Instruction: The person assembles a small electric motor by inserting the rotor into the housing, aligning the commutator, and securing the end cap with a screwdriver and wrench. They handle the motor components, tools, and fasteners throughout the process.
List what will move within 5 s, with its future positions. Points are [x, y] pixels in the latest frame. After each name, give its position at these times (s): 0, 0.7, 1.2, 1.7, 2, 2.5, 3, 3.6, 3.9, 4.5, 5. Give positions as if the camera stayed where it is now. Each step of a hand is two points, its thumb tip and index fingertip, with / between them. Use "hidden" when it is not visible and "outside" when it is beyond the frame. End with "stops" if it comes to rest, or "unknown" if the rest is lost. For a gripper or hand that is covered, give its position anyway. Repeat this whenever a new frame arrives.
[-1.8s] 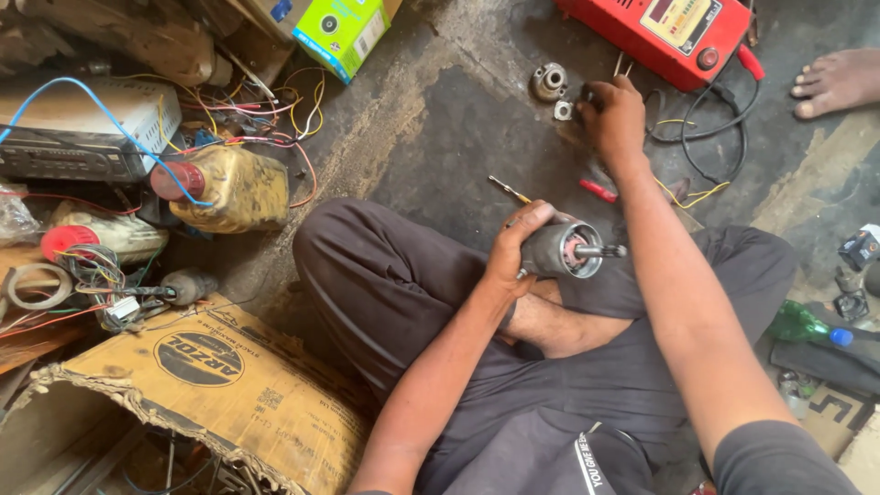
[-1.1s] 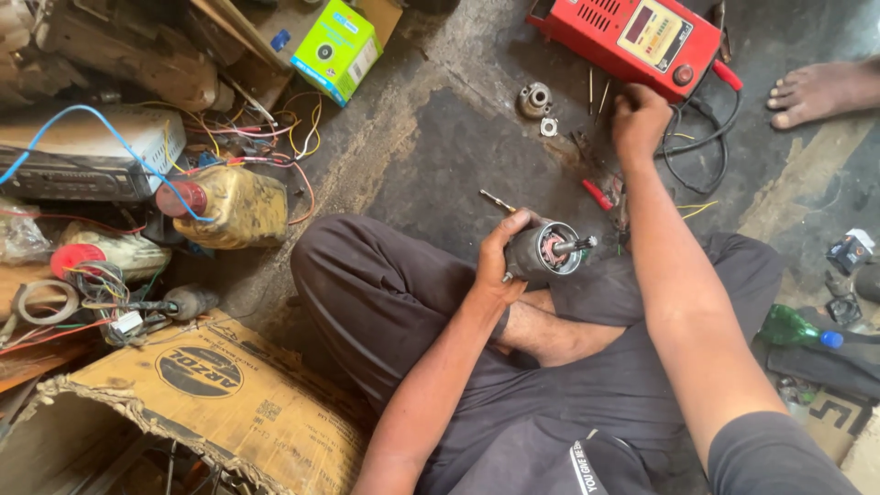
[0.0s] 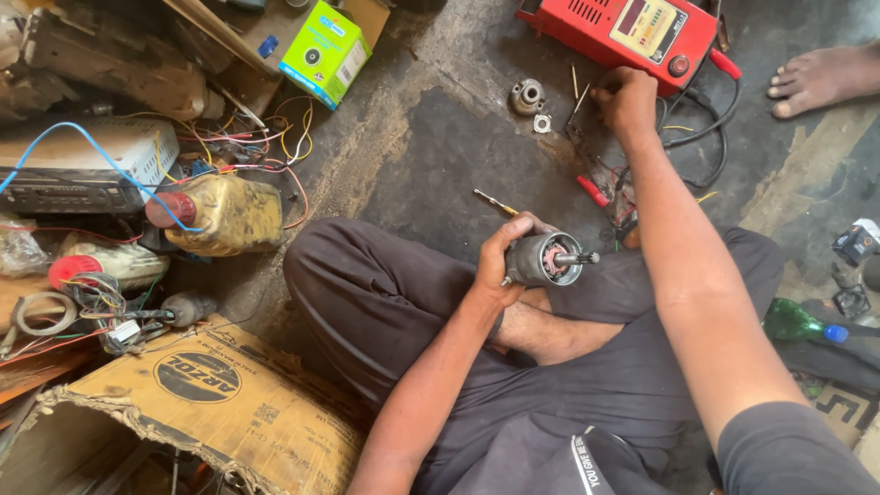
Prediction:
grey cylindrical motor body with shaft: [545, 260] [538, 262] [548, 268] [550, 274] [551, 275] [551, 277] [549, 272] [553, 275] [548, 275] [553, 286] [555, 287]
small round washer: hidden hidden [615, 234] [604, 248] [604, 248] [605, 249] [605, 249] [605, 279] [586, 281] [589, 297] [574, 290]
left hand: [523, 220]/[541, 230] [515, 220]/[533, 231] [524, 228]/[541, 240] [526, 233]/[546, 244] [528, 234]/[546, 247] [529, 235]/[547, 247] [524, 231]/[544, 241] [531, 237]/[550, 246] [528, 237]/[548, 247] [536, 244]/[556, 258] [536, 244]/[555, 257]
right hand: [586, 83]/[592, 77] [592, 110]/[602, 105] [632, 235]/[620, 222] [608, 246]/[604, 231] [589, 246]/[574, 244] [587, 250]/[575, 232] [612, 258]/[616, 243] [595, 292]/[607, 288] [583, 306]/[587, 293] [587, 311]/[654, 272] [574, 314]/[612, 278]

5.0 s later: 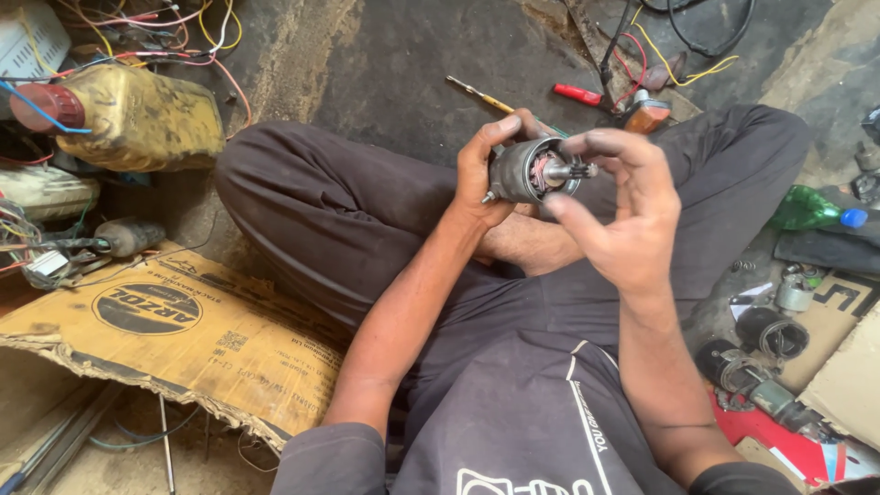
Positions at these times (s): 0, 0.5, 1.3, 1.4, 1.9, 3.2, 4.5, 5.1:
grey cylindrical motor body with shaft: [532, 170] [509, 151] [483, 131] [478, 131] [494, 143] [467, 120] [508, 144] [539, 164]
round metal end cap: outside outside [499, 44] [490, 50] [506, 57] [506, 57] [616, 101] [635, 115]
square metal lock washer: outside outside outside outside outside outside [614, 100] hidden
small round washer: [554, 172] [518, 150] [486, 130] [481, 133] [497, 143] [468, 120] [518, 140] hidden
left hand: [508, 118]/[532, 134] [474, 102]/[500, 116] [441, 83]/[475, 90] [437, 85]/[471, 91] [455, 90]/[491, 103] [415, 82]/[454, 76] [470, 96]/[498, 102] [509, 120]/[546, 125]
right hand: [550, 195]/[595, 143] outside [526, 16]/outside [501, 46]/[498, 16] outside [518, 65]/[526, 26] [623, 109]/[630, 85] [634, 129]/[716, 58]

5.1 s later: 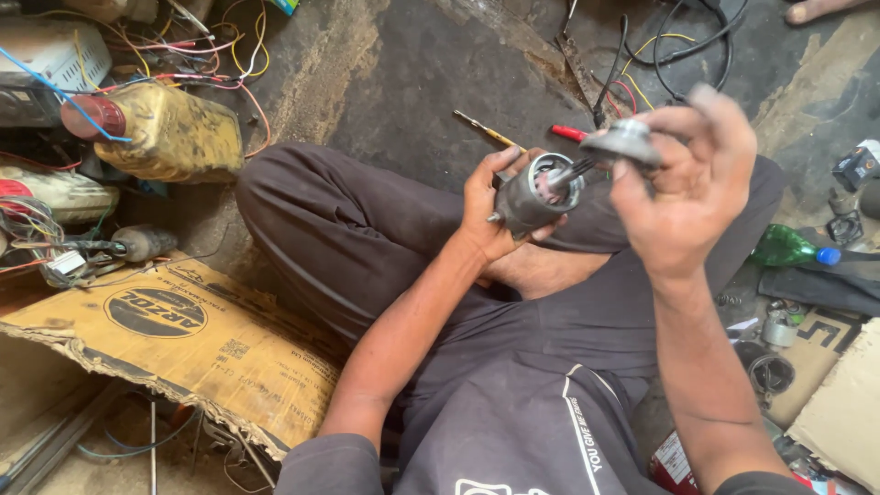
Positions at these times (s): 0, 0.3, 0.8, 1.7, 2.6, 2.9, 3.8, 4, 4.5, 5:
grey cylindrical motor body with shaft: [538, 191] [547, 185] [541, 192] [541, 193] [539, 200] [542, 198] [617, 134] [621, 120] [539, 122] [523, 128]
round metal end cap: [623, 144] [653, 128] [625, 153] [610, 156] [680, 150] [669, 175] [662, 203] [663, 199] [623, 243] [590, 221]
left hand: [511, 150]/[544, 156] [518, 160]/[571, 147] [513, 163]/[570, 162] [515, 159]/[565, 185] [512, 166]/[565, 184] [511, 163]/[571, 180] [531, 110]/[572, 78] [599, 72]/[604, 54] [510, 58]/[550, 94] [506, 70]/[515, 79]
right hand: [623, 160]/[692, 102] [643, 136]/[679, 94] [614, 166]/[657, 134] [592, 179]/[624, 138] [689, 154]/[704, 105] [652, 183]/[660, 148] [620, 204]/[634, 174] [618, 192]/[643, 165] [612, 232]/[609, 210] [614, 237]/[589, 178]

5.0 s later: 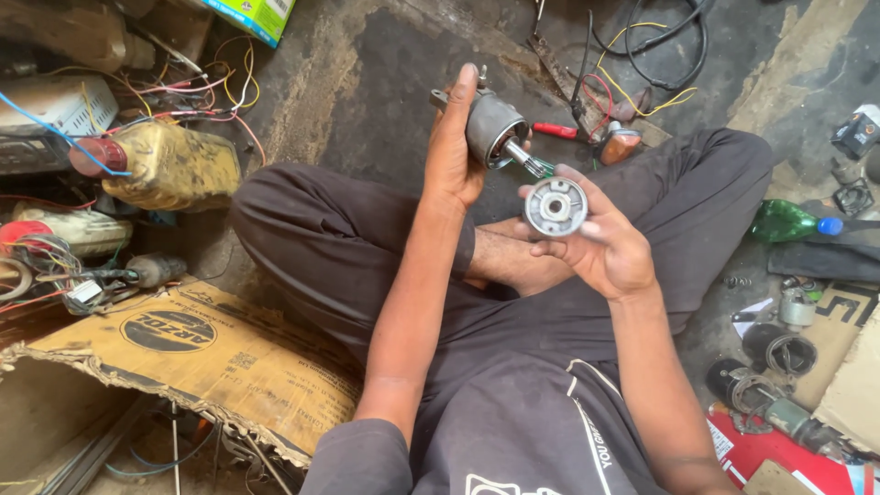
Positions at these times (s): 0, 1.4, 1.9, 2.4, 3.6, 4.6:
grey cylindrical motor body with shaft: [491, 127] [500, 137] [513, 145] [501, 141] [510, 143] [587, 252]
round metal end cap: [555, 206] [541, 204] [544, 196] [531, 175] [534, 168] [584, 247]
left hand: [465, 73]/[479, 81] [494, 94]/[490, 85] [513, 105]/[508, 97] [496, 103]/[486, 91] [488, 104]/[496, 97] [563, 221]/[605, 235]
right hand: [586, 221]/[559, 168] [576, 200]/[543, 182] [571, 192]/[549, 180] [558, 168]/[553, 169] [553, 157]/[549, 159] [570, 269]/[595, 230]

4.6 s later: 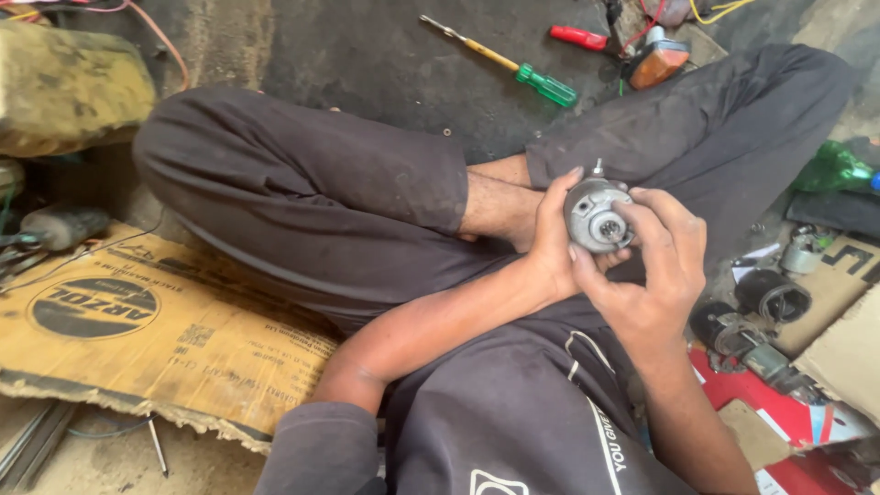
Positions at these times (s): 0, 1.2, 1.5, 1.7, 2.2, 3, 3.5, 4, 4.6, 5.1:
grey cylindrical motor body with shaft: [595, 209] [644, 236] [647, 241] [647, 241] [641, 247] [641, 267] [646, 257] [620, 222] [488, 77] [447, 45]
round metal end cap: [602, 223] [654, 255] [647, 263] [643, 262] [641, 256] [633, 290] [649, 278] [631, 239] [493, 104] [452, 68]
left hand: [572, 169]/[620, 189] [620, 187]/[669, 216] [630, 185]/[679, 216] [630, 187]/[680, 217] [617, 198]/[673, 233] [625, 207]/[679, 243] [625, 202]/[669, 233] [601, 174]/[641, 194] [470, 9]/[498, 29] outside/[458, 5]
right hand: [580, 245]/[622, 206] [607, 274]/[685, 246] [607, 277]/[681, 257] [606, 274]/[677, 253] [596, 267]/[670, 245] [585, 299]/[665, 287] [602, 294]/[688, 275] [590, 253]/[666, 232] outside outside

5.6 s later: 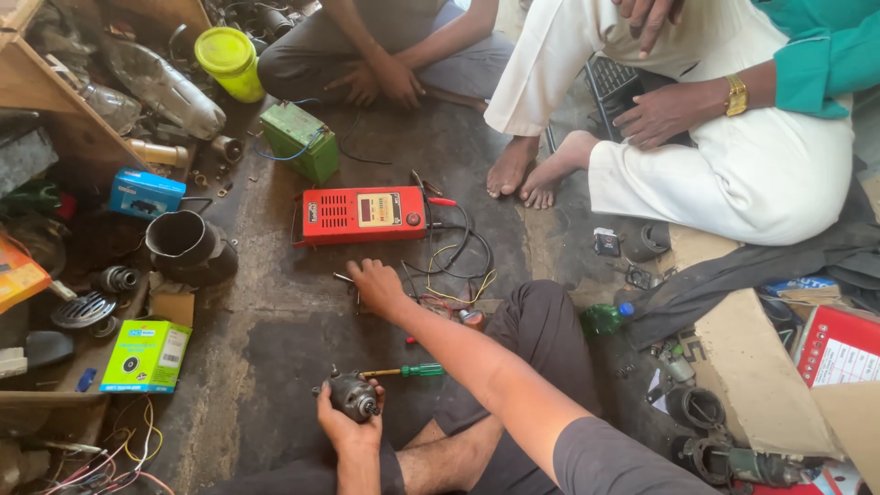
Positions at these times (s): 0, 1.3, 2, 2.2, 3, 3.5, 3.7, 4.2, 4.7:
round metal end cap: [360, 404] [366, 405] [367, 404] [368, 403] [383, 411] [383, 411] [381, 412] [377, 415] [375, 417]
left hand: [323, 383]/[350, 374] [325, 387]/[342, 377] [326, 388]/[341, 377] [326, 387]/[342, 375] [335, 395]/[362, 378] [330, 397]/[366, 379] [329, 396]/[367, 380] [329, 405]/[354, 387] [325, 407]/[351, 390]
right hand: [356, 281]/[349, 266] [393, 436]/[390, 427] [390, 440]/[384, 426] [389, 441]/[383, 430] [379, 431]/[377, 421] [378, 429]/[374, 419] [376, 430]/[372, 418] [371, 437]/[367, 427] [367, 437]/[367, 426]

